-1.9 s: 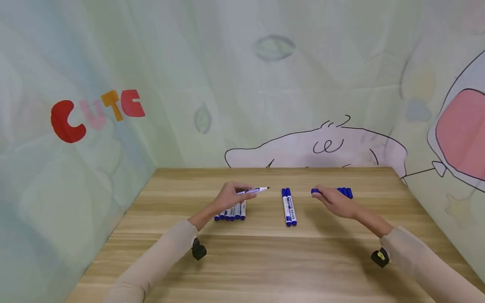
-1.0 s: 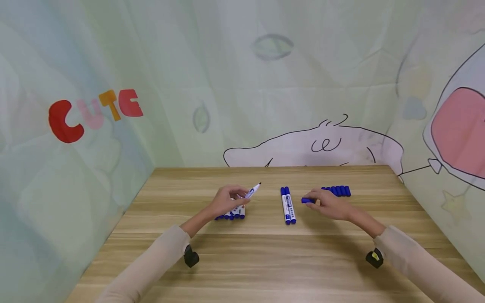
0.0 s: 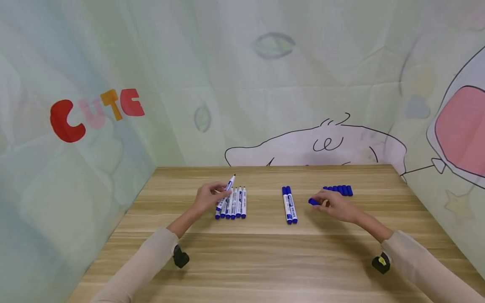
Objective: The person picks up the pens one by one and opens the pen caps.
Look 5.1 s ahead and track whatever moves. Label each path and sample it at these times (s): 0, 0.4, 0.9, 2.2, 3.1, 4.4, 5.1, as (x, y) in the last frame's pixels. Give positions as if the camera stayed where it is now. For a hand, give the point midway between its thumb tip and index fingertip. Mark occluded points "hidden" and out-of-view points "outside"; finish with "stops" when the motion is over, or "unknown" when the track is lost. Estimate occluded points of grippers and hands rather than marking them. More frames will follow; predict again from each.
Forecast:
white marker pen: (227, 191) (220, 192) (215, 197) (216, 203) stops
blue pen cap: (313, 201) (314, 202) (313, 204) (313, 207) (315, 206) (340, 183) (356, 183)
left hand: (221, 189) (214, 189) (209, 193) (210, 198) (224, 190) (255, 200) (259, 202)
right hand: (302, 204) (302, 204) (302, 206) (303, 211) (304, 208) (328, 183) (344, 184)

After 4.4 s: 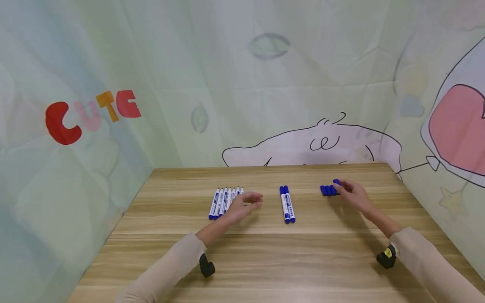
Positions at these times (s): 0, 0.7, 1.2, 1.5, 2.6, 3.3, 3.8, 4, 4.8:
blue pen cap: (336, 182) (352, 181) (352, 186) stops
left hand: (253, 200) (257, 202) (258, 202) (259, 202) (261, 201) (262, 200) (267, 195) (270, 195) (274, 201)
right hand: (325, 182) (341, 183) (340, 186) (340, 186) (343, 185) (310, 189) (299, 194) (300, 194) (304, 199)

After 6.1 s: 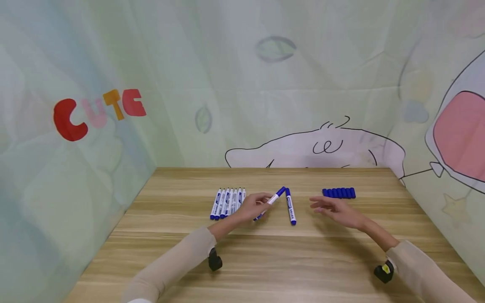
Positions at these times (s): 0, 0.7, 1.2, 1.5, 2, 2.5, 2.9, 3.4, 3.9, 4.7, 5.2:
white marker pen: (270, 203) (277, 210) (277, 208) (277, 208) (280, 209) (249, 187) (247, 190) (235, 189) (221, 189) (212, 199) (211, 202)
blue pen cap: (281, 191) (292, 209) (292, 208) (292, 210) (293, 211) (316, 205) (316, 198) (313, 201) (313, 204) stops
left hand: (264, 201) (269, 209) (272, 209) (272, 209) (274, 211) (242, 187) (239, 189) (230, 187) (215, 185) (205, 194) (205, 197)
right hand: (303, 204) (290, 203) (278, 209) (278, 212) (282, 215) (303, 208) (303, 201) (302, 206) (302, 209) stops

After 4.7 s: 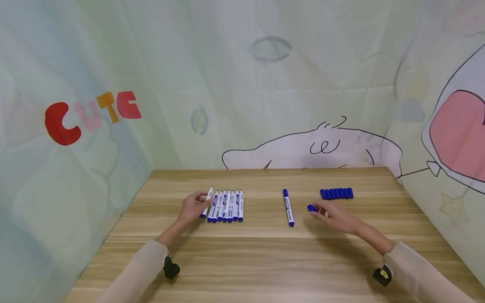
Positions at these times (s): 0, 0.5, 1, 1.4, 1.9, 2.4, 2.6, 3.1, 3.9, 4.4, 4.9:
blue pen cap: (311, 208) (311, 209) (313, 210) (314, 210) (316, 208) (326, 204) (331, 200) (352, 186) (355, 192) stops
left hand: (202, 196) (202, 199) (203, 200) (201, 195) (220, 189) (246, 198) (250, 201) (254, 206) (257, 208) (258, 209) (261, 207)
right hand: (300, 212) (299, 213) (301, 213) (302, 213) (305, 213) (313, 208) (317, 202) (337, 186) (345, 189) stops

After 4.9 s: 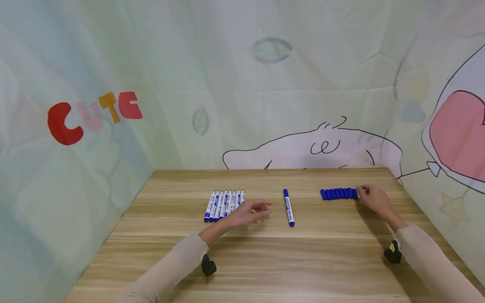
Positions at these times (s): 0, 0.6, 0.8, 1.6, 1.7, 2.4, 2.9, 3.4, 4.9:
white marker pen: (289, 208) (289, 208) (289, 208) (289, 208) (289, 208) (283, 208) (279, 208) (280, 211) (249, 199)
blue pen cap: (286, 193) (286, 193) (286, 193) (286, 193) (286, 193) (289, 194) (293, 203) (295, 210) hidden
left hand: (261, 207) (261, 208) (261, 207) (270, 201) (272, 198) (276, 207) (272, 208) (271, 211) (243, 199)
right hand: (347, 187) (339, 183) (329, 183) (297, 192) (297, 192) (300, 196) (301, 198) (293, 199) unknown

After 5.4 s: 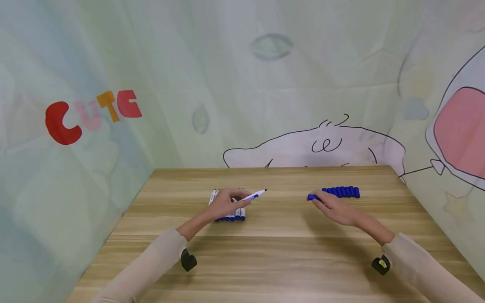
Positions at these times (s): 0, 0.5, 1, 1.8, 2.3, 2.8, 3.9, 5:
white marker pen: (251, 198) (242, 196) (225, 194) (206, 197) (205, 205) stops
blue pen cap: (312, 197) (312, 207) (314, 207) (314, 210) (312, 211) (313, 212) (314, 212) (328, 201)
left hand: (242, 199) (235, 197) (219, 191) (200, 193) (198, 199) (200, 200) (201, 192) (252, 202)
right hand: (301, 201) (300, 208) (302, 210) (302, 212) (301, 212) (301, 214) (303, 213) (316, 203)

